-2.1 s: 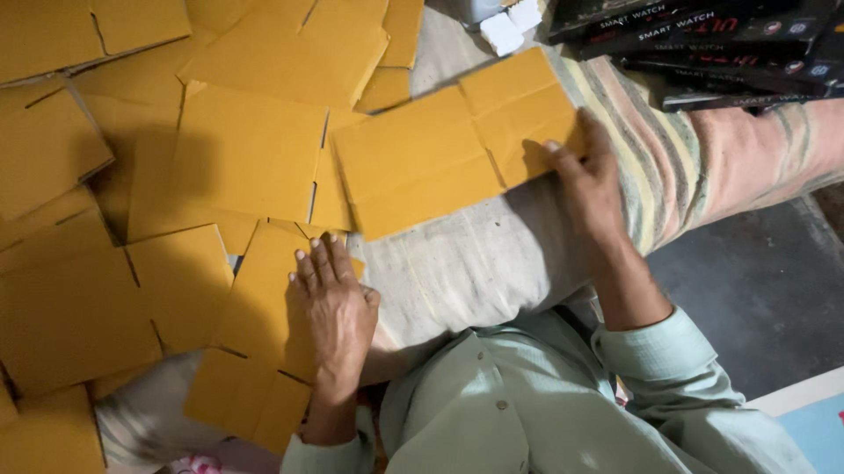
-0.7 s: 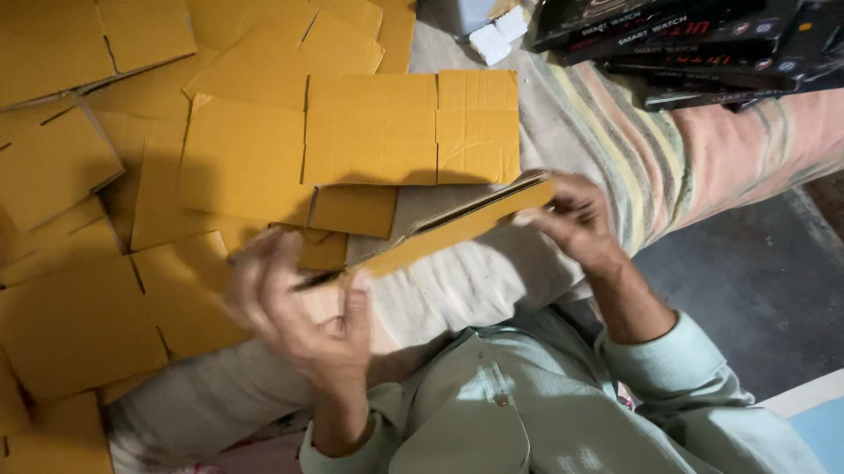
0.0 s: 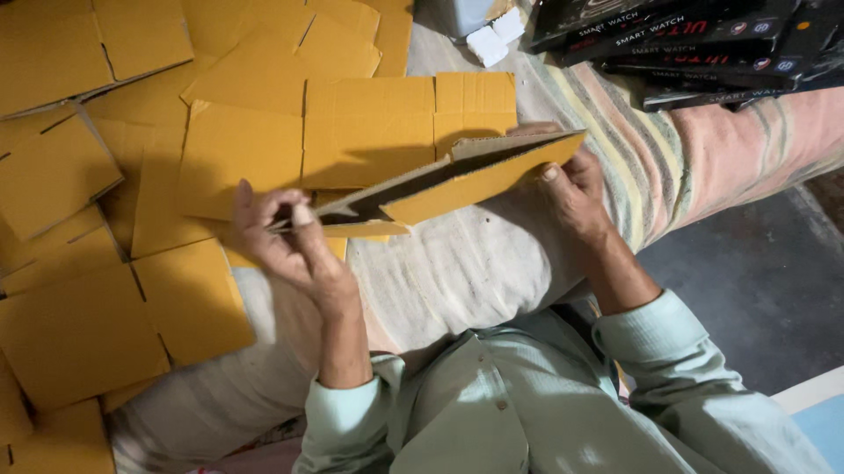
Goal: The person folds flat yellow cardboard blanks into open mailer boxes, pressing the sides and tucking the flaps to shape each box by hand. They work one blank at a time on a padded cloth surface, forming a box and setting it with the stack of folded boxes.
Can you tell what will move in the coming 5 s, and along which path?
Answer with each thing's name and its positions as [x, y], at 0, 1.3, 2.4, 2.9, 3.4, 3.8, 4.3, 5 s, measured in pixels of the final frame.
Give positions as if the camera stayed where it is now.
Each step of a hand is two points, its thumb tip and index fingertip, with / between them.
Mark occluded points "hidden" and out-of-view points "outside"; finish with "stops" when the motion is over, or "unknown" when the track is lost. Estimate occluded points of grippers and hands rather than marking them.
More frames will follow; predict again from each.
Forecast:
flat yellow cardboard blank: [429, 191] [432, 200] [434, 200] [432, 200] [438, 197] [435, 198] [451, 196] [436, 200]
left hand: [302, 214]/[266, 195] [347, 287]/[340, 206] [413, 242]/[390, 196] [410, 246]/[386, 193] [384, 239]/[368, 193] [405, 224]/[374, 177] [444, 184]/[416, 131] [468, 172]/[445, 120]
right hand: [543, 155]/[521, 123] [498, 230]/[481, 198] [449, 208]/[472, 129] [441, 192]/[450, 124] [386, 222]/[378, 161] [458, 170]/[464, 111] [474, 167]/[473, 111] [480, 165]/[474, 110]

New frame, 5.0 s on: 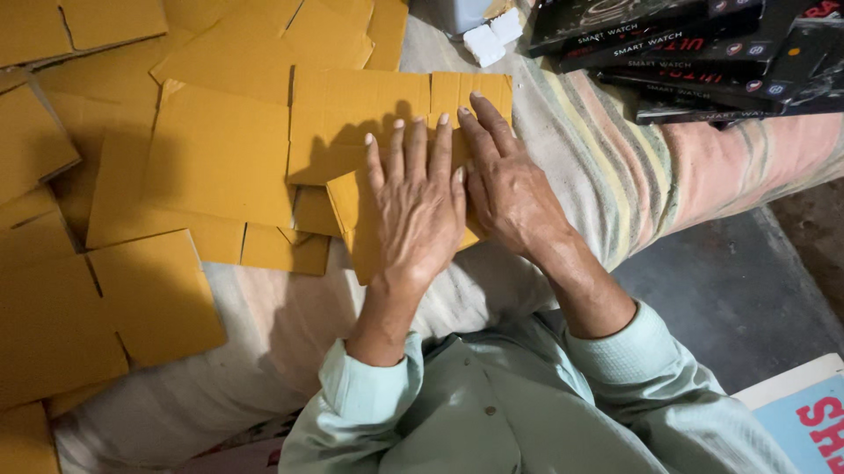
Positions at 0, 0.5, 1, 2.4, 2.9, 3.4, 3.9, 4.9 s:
left hand: [459, 173]/[438, 118] [407, 177]/[370, 133] [413, 181]/[391, 138] [395, 187]/[378, 170] [391, 184]/[378, 169] [389, 185]/[378, 163] [378, 189]/[371, 162] [411, 279]/[379, 212]
right hand: [471, 167]/[468, 111] [471, 167]/[467, 111] [474, 168]/[470, 112] [415, 161]/[435, 154] [437, 151]/[448, 142] [449, 151]/[454, 140] [452, 153]/[454, 122] [496, 245]/[461, 167]

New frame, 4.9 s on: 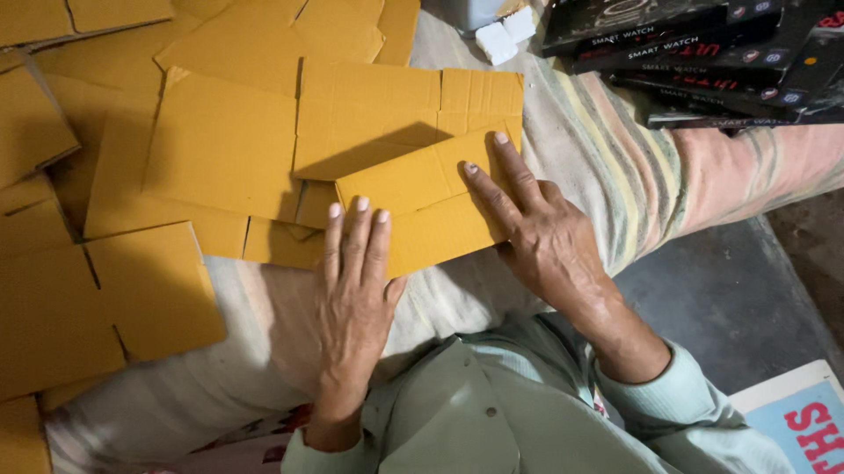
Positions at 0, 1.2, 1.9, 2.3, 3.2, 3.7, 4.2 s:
left hand: [414, 278]/[384, 210] [405, 223]/[380, 172] [368, 194]/[337, 148] [391, 179]/[366, 136] [407, 176]/[373, 134] [399, 180]/[370, 140] [403, 155]/[388, 157]
right hand: [501, 246]/[469, 166] [465, 204]/[471, 137] [482, 146]/[495, 91] [443, 153]/[450, 102] [433, 161]/[442, 105] [428, 155]/[430, 111] [437, 130]/[455, 135]

